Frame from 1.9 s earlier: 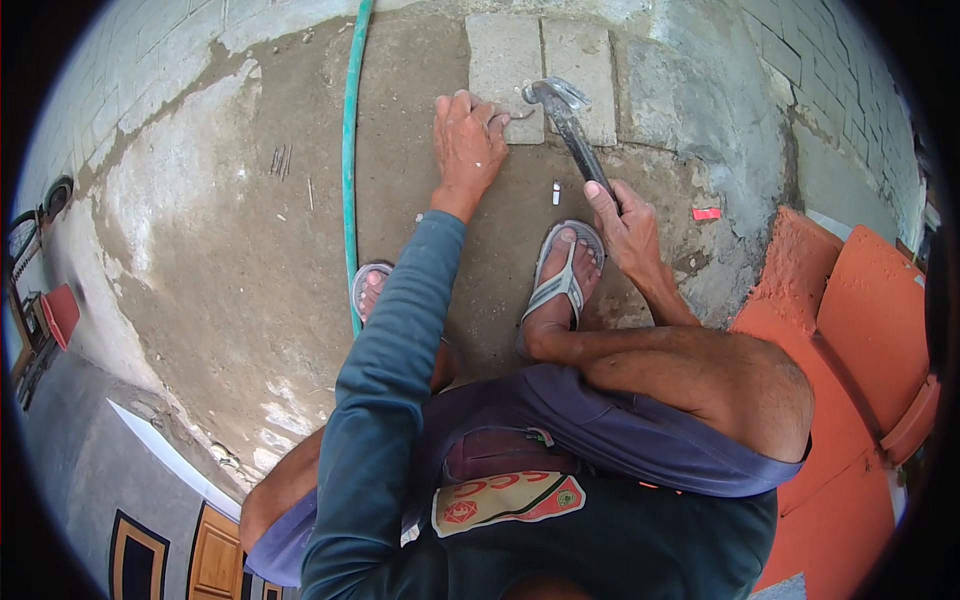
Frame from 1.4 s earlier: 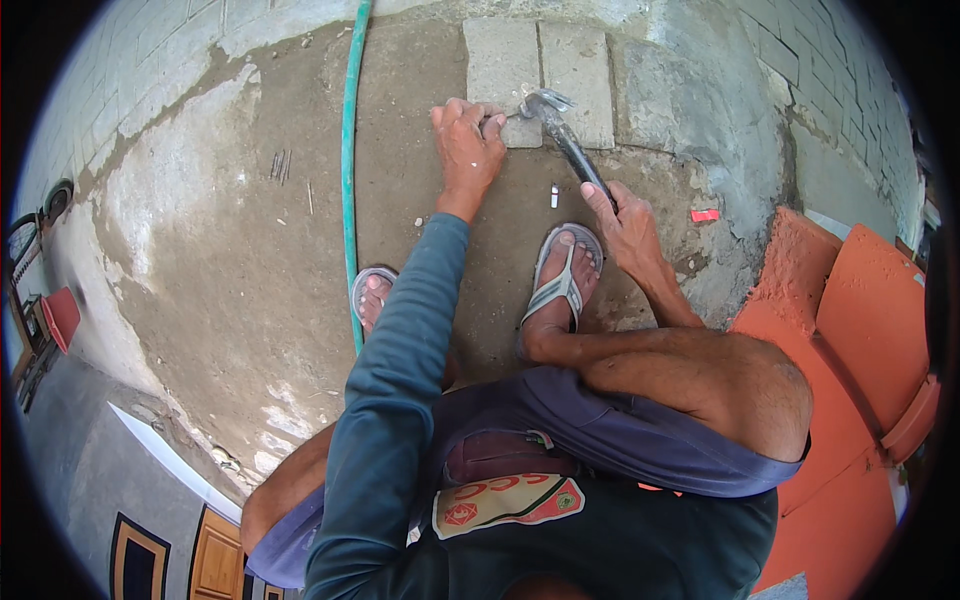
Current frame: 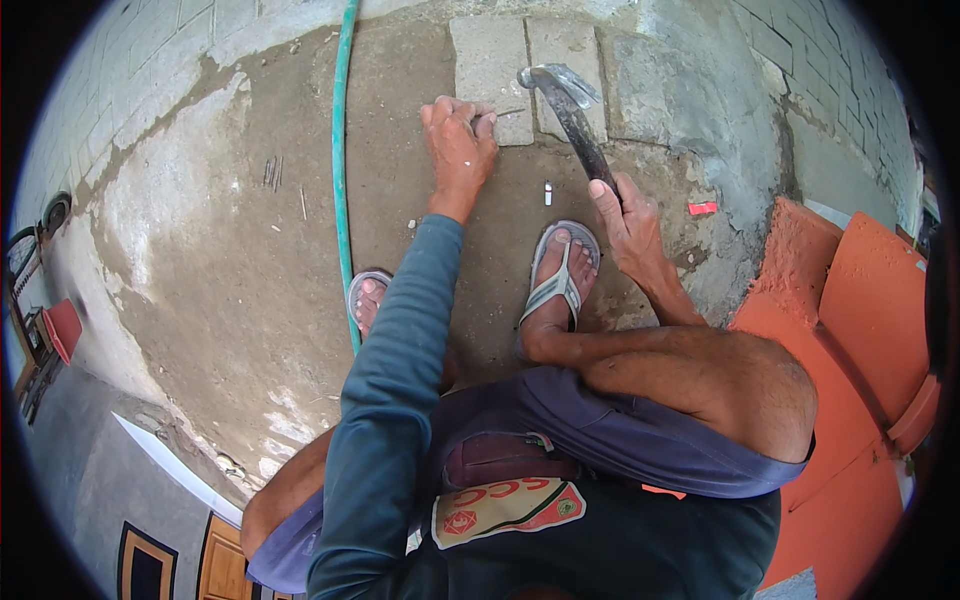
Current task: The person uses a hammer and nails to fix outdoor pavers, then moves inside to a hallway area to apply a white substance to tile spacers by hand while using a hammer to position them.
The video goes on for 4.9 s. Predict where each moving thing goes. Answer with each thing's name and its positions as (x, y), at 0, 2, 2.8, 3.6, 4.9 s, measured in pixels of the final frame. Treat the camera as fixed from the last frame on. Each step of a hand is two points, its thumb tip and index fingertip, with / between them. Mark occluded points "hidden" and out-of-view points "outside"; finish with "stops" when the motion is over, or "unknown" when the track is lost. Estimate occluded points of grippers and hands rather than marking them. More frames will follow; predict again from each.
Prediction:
claw hammer with black handle: (578, 132) (580, 135) (587, 129) (577, 136) (563, 146)
left hand: (488, 119)/(484, 110) (493, 130)/(486, 118) (491, 130)/(486, 121) (497, 137)/(493, 126) (485, 132)/(482, 125)

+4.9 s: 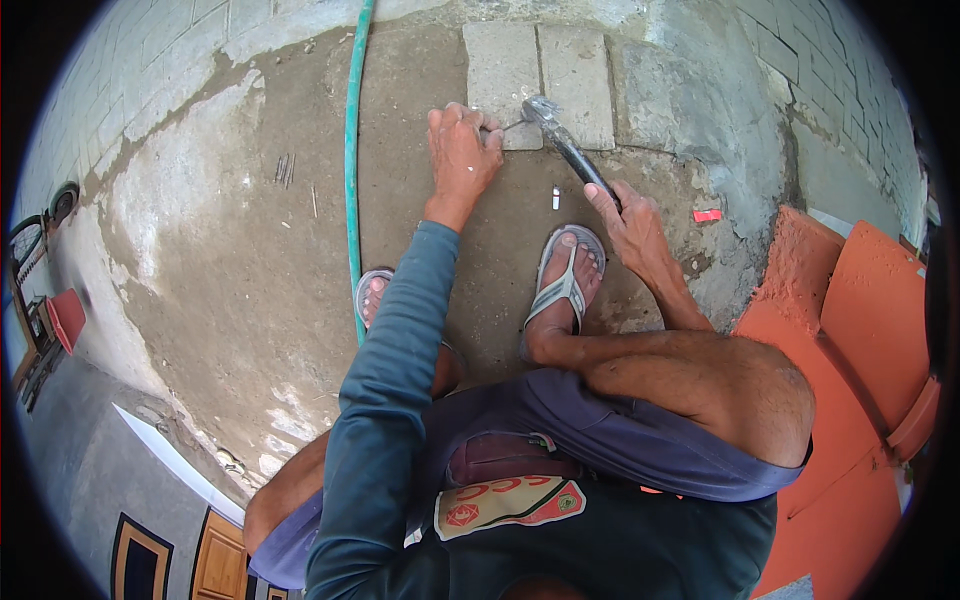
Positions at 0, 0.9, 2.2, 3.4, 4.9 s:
claw hammer with black handle: (571, 151) (592, 135) (579, 141) (558, 156) (582, 134)
left hand: (495, 136)/(492, 129) (360, 141)/(353, 138) (493, 130)/(490, 115) (492, 130)/(483, 118) (500, 133)/(498, 119)
right hand: (594, 191)/(607, 200) (614, 180)/(620, 210) (598, 189)/(600, 211) (576, 189)/(591, 201) (600, 181)/(607, 206)

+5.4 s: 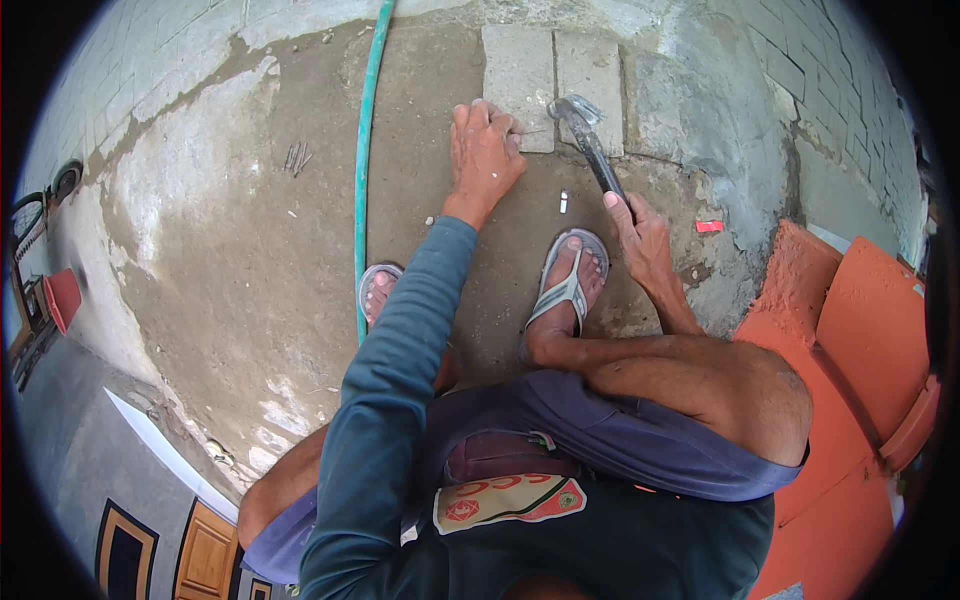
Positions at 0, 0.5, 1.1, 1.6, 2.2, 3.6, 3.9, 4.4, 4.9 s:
thin metal nail: (525, 132) (519, 119) (524, 121) (535, 103) hidden hidden hidden hidden hidden
left hand: (505, 140)/(507, 132) (497, 126)/(499, 114) (513, 123)/(509, 112) (517, 116)/(516, 110) (549, 92)/(548, 97) (295, 164)/(292, 161) (293, 157)/(291, 156) (295, 167)/(290, 159) (498, 134)/(504, 119)
right hand: (603, 196)/(608, 210) (604, 200)/(606, 210) (596, 195)/(603, 210) (613, 186)/(617, 215) (625, 182)/(622, 209) (610, 185)/(609, 212) stops

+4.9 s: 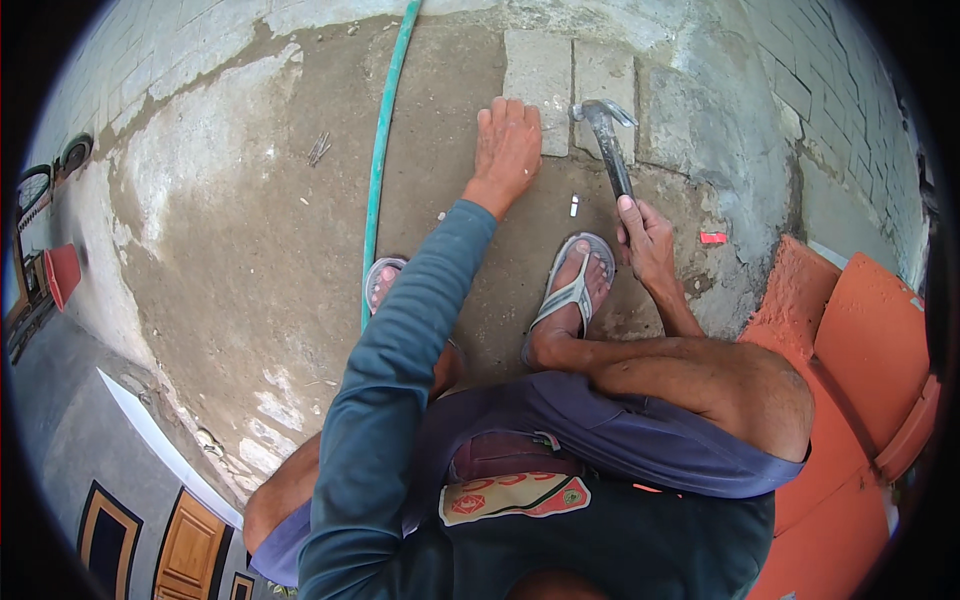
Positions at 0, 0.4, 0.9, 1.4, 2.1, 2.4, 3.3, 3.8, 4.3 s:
claw hammer with black handle: (612, 154) (605, 162) (593, 170) (595, 162) (601, 160) (597, 165) (589, 167) (607, 155) (614, 154)

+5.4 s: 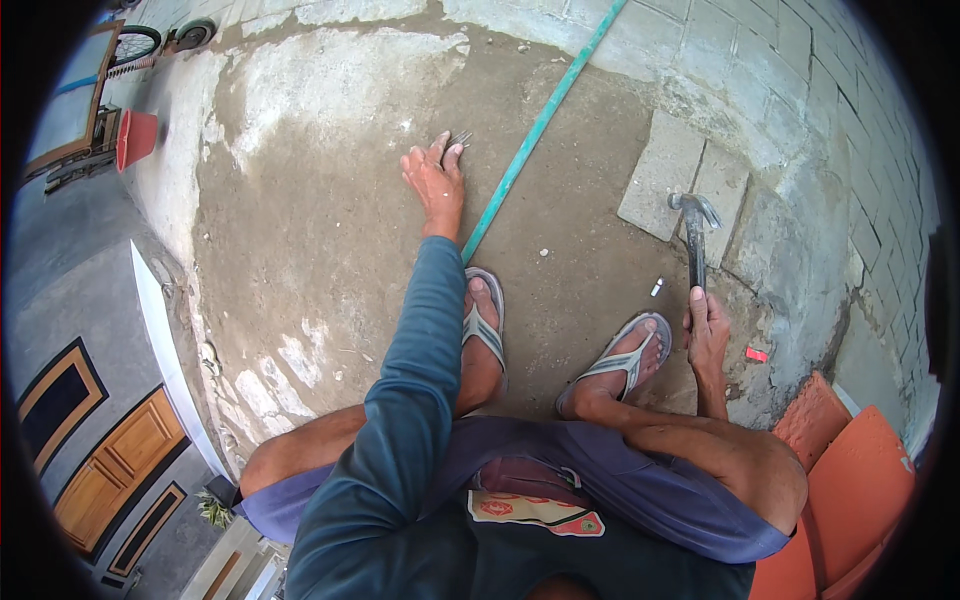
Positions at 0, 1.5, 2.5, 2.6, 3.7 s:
claw hammer with black handle: (696, 250) (697, 262) (701, 229) (706, 213) hidden
bunch of metal nails: (456, 145) (638, 144) (316, 193) (287, 230) hidden
left hand: (457, 149)/(446, 135) (627, 124)/(656, 121) (331, 175)/(322, 209) (304, 216)/(299, 248) (106, 158)/(102, 160)
right hand: (700, 288)/(690, 315) (698, 299)/(685, 319) (702, 242)/(713, 263) (712, 240)/(723, 260) unknown

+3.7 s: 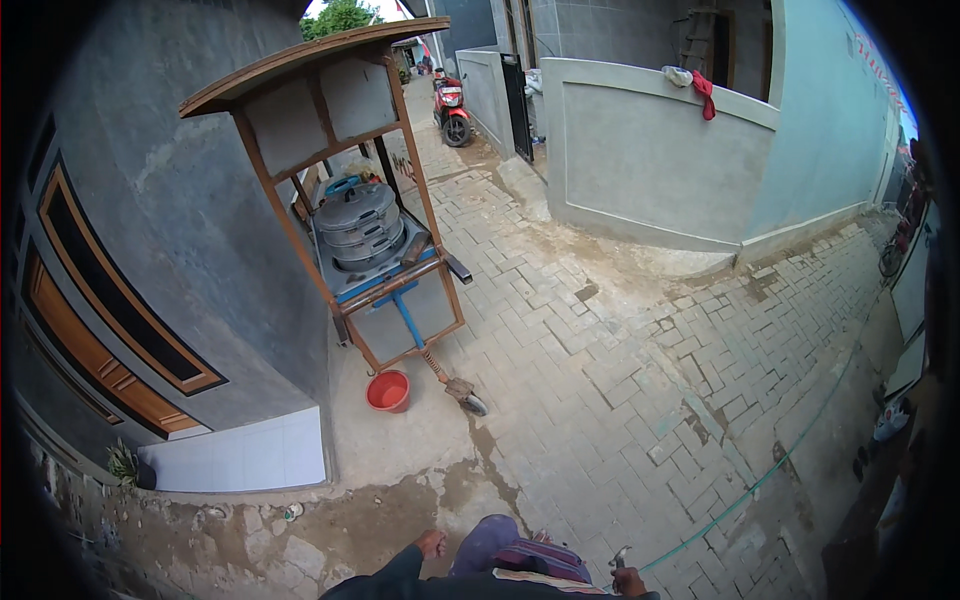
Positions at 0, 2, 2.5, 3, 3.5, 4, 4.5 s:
claw hammer with black handle: (621, 564) hidden (551, 193) (548, 165) (558, 173) (593, 154) (622, 144)
bunch of metal nails: hidden (471, 215) (478, 173) (506, 143) hidden hidden hidden
left hand: (444, 534)/(446, 538) (470, 211)/(473, 212) (477, 169)/(478, 170) (507, 141)/(508, 142) (549, 126)/(548, 126) (560, 136)/(556, 139) (601, 130)/(597, 132)
right hand: (616, 555)/(613, 570) (582, 224)/(583, 224) (549, 196)/(552, 195) (543, 165)/(546, 170) (552, 172)/(549, 172) (591, 154)/(586, 151) (620, 144)/(617, 141)

